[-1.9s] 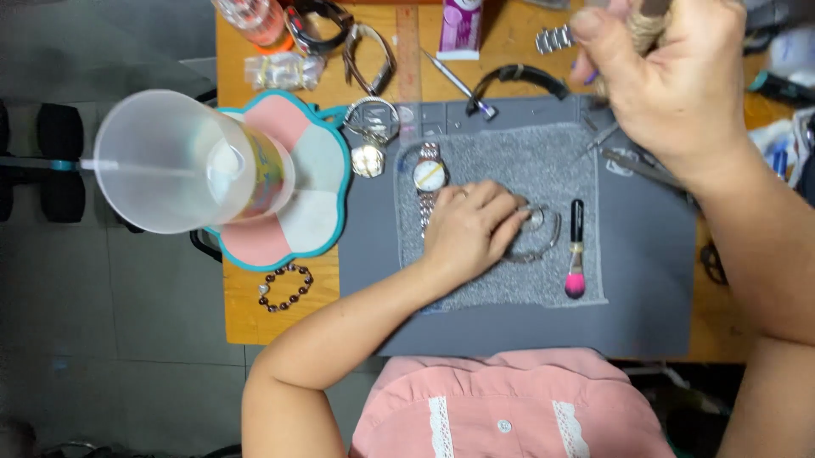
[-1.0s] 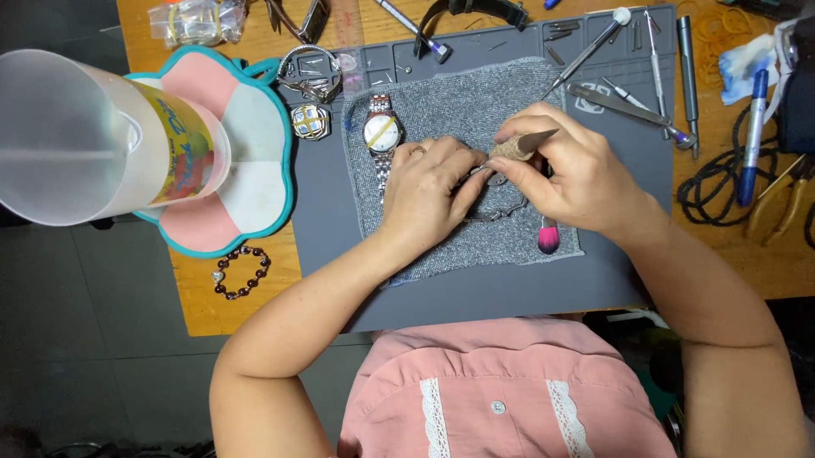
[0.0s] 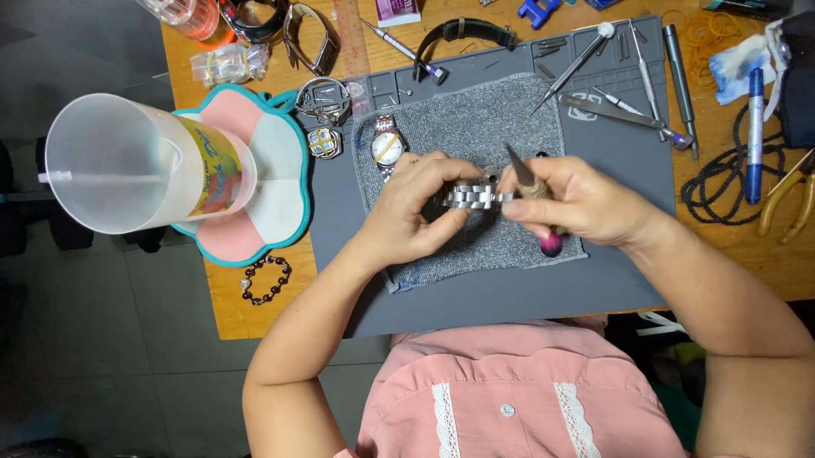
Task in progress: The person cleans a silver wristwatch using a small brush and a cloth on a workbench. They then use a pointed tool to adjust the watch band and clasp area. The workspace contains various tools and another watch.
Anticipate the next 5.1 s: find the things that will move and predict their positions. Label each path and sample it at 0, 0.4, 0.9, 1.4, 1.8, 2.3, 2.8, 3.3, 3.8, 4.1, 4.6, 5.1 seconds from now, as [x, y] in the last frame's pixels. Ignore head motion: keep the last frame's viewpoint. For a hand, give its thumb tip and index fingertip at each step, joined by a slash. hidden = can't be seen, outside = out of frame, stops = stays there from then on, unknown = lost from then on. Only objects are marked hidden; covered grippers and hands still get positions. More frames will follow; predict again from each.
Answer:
silver metal-link wristwatch: [474, 195] [480, 150] [498, 148] [488, 153] [482, 150] [486, 153] [485, 153] [484, 151] [486, 152] [488, 155] [481, 152] [478, 150]
twine-wrapped pointed hammer tool: [532, 188] [536, 167] [594, 104] [531, 175] [520, 171] [533, 162] [538, 159] [504, 182] [516, 188] [528, 173] [519, 175] [492, 185]
left hand: [474, 203]/[476, 173] [486, 190]/[481, 180] [491, 182]/[488, 171] [490, 182]/[487, 170] [491, 181]/[486, 169] [487, 182]/[478, 171] [481, 184]/[478, 173] [480, 184]/[478, 174] [480, 183]/[478, 178] [481, 188]/[483, 176] stops
right hand: [511, 212]/[489, 200] [525, 175]/[524, 167] [559, 145]/[554, 123] [502, 184]/[510, 158] [497, 181]/[508, 163] [518, 179]/[525, 169] [525, 164]/[528, 144] [495, 190]/[501, 163] [503, 197]/[513, 191] [522, 186]/[536, 173] [493, 183]/[501, 166] [488, 192]/[495, 167]

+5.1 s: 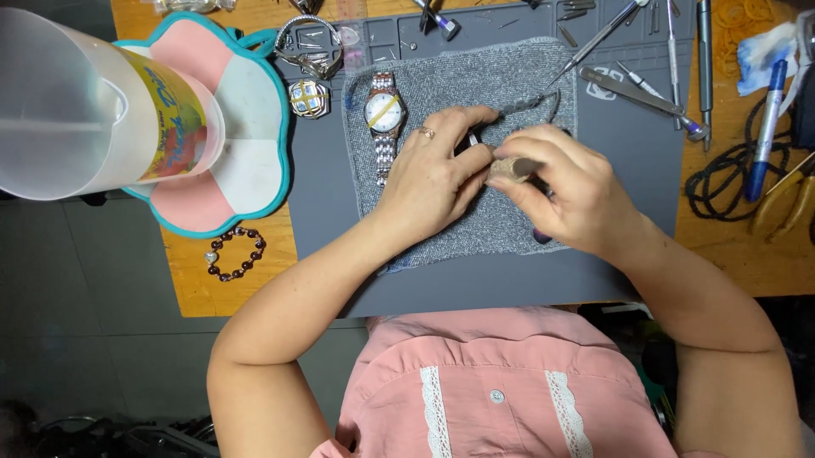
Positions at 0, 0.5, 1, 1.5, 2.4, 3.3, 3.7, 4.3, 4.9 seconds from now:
silver metal-link wristwatch: [494, 125] [494, 130] [511, 178] [504, 142] [486, 136] [500, 133] [488, 129] [495, 130] [482, 127]
twine-wrapped pointed hammer tool: [512, 168] [577, 115] [557, 163] [561, 152] [536, 162] [587, 128] [539, 165] [567, 124] [523, 160]
left hand: [497, 167]/[489, 158] [496, 145]/[469, 139] [500, 185]/[495, 179] [481, 172]/[482, 161] [489, 167]/[487, 157] [500, 163]/[497, 155] [495, 165]/[489, 161] [512, 174]/[498, 155] [492, 170]/[474, 177]
right hand: [507, 176]/[518, 147] [569, 84]/[547, 97] [547, 147]/[517, 141] [547, 180]/[570, 167] [507, 177]/[517, 151] [568, 131]/[569, 109] [505, 172]/[517, 151] [542, 137]/[539, 124] [497, 181]/[508, 150]

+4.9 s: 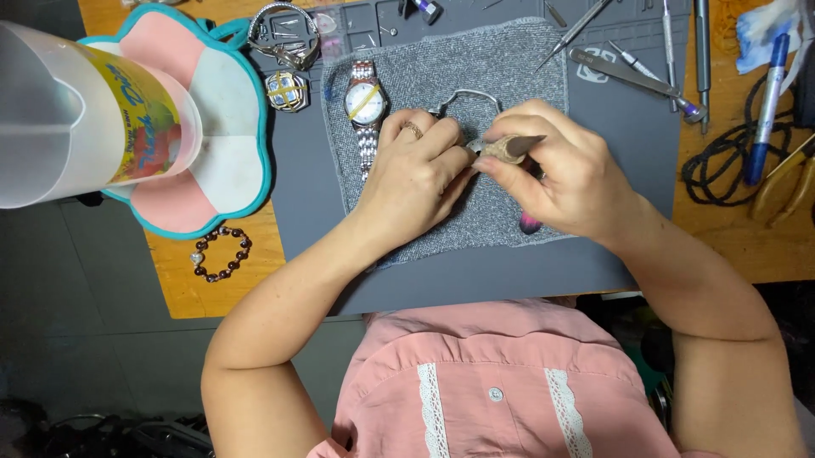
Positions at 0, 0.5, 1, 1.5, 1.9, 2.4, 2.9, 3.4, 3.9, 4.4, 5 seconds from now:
silver metal-link wristwatch: [467, 114] [469, 122] [470, 119] [462, 122] [475, 176] [484, 176] [478, 166] [473, 172] [478, 192] [480, 198] [474, 199]
twine-wrapped pointed hammer tool: [509, 149] [539, 126] [552, 142] [585, 121] [528, 154] [552, 138] [545, 138] [536, 163] [532, 168] [581, 95] [553, 114]
left hand: [479, 160]/[461, 168] [482, 167]/[465, 159] [480, 159]/[470, 160] [472, 155]/[465, 153] [468, 188]/[483, 187] [469, 161]/[488, 151] [459, 152]/[477, 157] [452, 149]/[467, 130] [479, 163]/[488, 147] [481, 161]/[486, 148] [476, 159]/[460, 161]
right hand: [483, 172]/[493, 138] [508, 143]/[518, 128] [528, 144]/[525, 121] [528, 141]/[533, 139] [491, 183]/[484, 144] [521, 153]/[515, 138] [511, 149]/[507, 157] [504, 161]/[499, 155] [506, 156]/[499, 147] [576, 127]/[573, 67] [530, 135]/[548, 105]

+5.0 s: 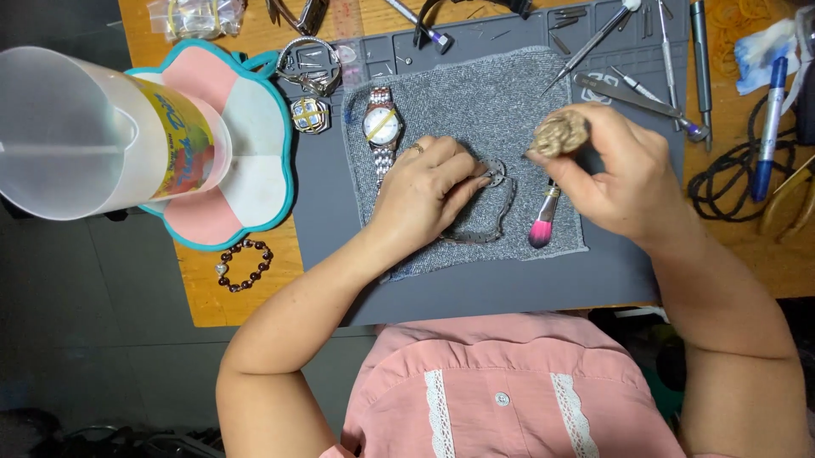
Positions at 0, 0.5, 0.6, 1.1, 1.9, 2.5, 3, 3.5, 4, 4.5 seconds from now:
silver metal-link wristwatch: [484, 214] [481, 220] [481, 219] [480, 219] [481, 219] [480, 221] [465, 209] [494, 178] [496, 213] [493, 195]
twine-wrapped pointed hammer tool: [558, 135] [541, 173] [537, 162] [525, 171] [528, 177] [545, 178] [592, 112] [536, 154] [535, 186] [533, 181]
left hand: [485, 177]/[470, 178] [482, 181]/[471, 178] [483, 182]/[471, 180] [481, 181]/[470, 182] [478, 180]/[471, 184] [481, 182]/[473, 179] [475, 170]/[479, 169] [483, 177]/[494, 169] [489, 217]/[495, 209] [495, 219]/[483, 207]
right hand: [536, 155]/[552, 127] [506, 189]/[536, 151] [504, 185]/[528, 147] [498, 183]/[522, 154] [497, 180]/[515, 159] [515, 192]/[544, 154] [587, 118]/[578, 113] [513, 178]/[501, 171] [499, 221]/[499, 196] [502, 220]/[510, 208]

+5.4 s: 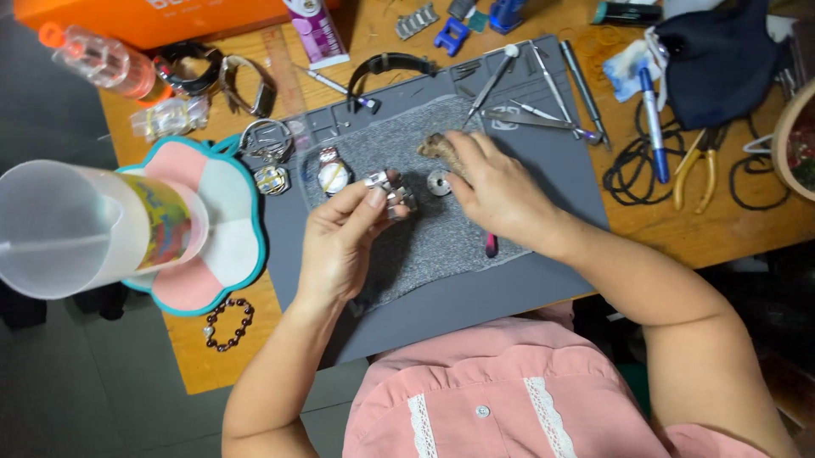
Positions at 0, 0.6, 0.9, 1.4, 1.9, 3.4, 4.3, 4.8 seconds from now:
silver metal-link wristwatch: [388, 191] [402, 184] [395, 185] [395, 189] [399, 188] [399, 181] stops
twine-wrapped pointed hammer tool: [446, 153] [480, 145] stops
yellow-handled pliers: [698, 168] [707, 150] [757, 185] [493, 171] [457, 177] [430, 186] [416, 192] [415, 190]
left hand: [385, 193]/[395, 179] [396, 196]/[403, 181] [392, 200]/[400, 179] [392, 202]/[395, 177] [402, 202]/[399, 170] stops
right hand: [453, 180]/[454, 125] [676, 166]/[694, 176] [755, 164]/[746, 160] [505, 172]/[519, 203] [463, 174]/[465, 199] [431, 193]/[470, 196] stops

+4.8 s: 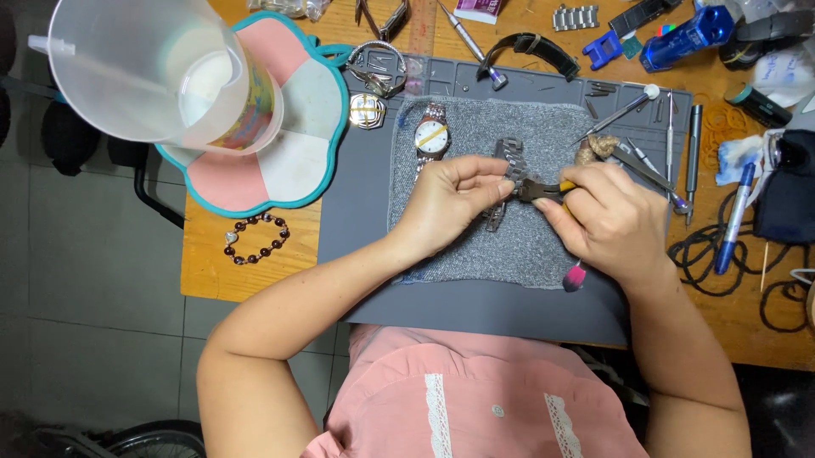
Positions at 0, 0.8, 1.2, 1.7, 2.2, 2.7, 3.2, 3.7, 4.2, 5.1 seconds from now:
silver metal-link wristwatch: [508, 173] [510, 171] [506, 171] [510, 177] [516, 174] [515, 174] [516, 179] [515, 181] [520, 182] [544, 143]
twine-wrapped pointed hammer tool: [590, 155] [590, 155] [590, 155] [590, 155] [590, 155] [590, 180] [615, 184] [623, 196] [559, 225] [569, 204]
yellow-handled pliers: [555, 192] [566, 187] [590, 179] [655, 162] [706, 227] [718, 238] stops
left hand: [505, 188]/[506, 167] [505, 187]/[504, 167] [504, 178]/[503, 162] [502, 187]/[500, 161] [503, 181]/[506, 158] [506, 181]/[513, 161] [510, 187]/[509, 169] [508, 189]/[507, 169] [509, 193]/[511, 138] [538, 178]/[539, 174]
right hand: [543, 194]/[575, 215] [547, 194]/[577, 211] [565, 180]/[584, 206] [626, 172]/[629, 186] [669, 226]/[702, 244] [597, 186]/[586, 182] [610, 192]/[638, 165] [602, 200]/[638, 187] [530, 210]/[531, 180] [590, 190]/[562, 172]

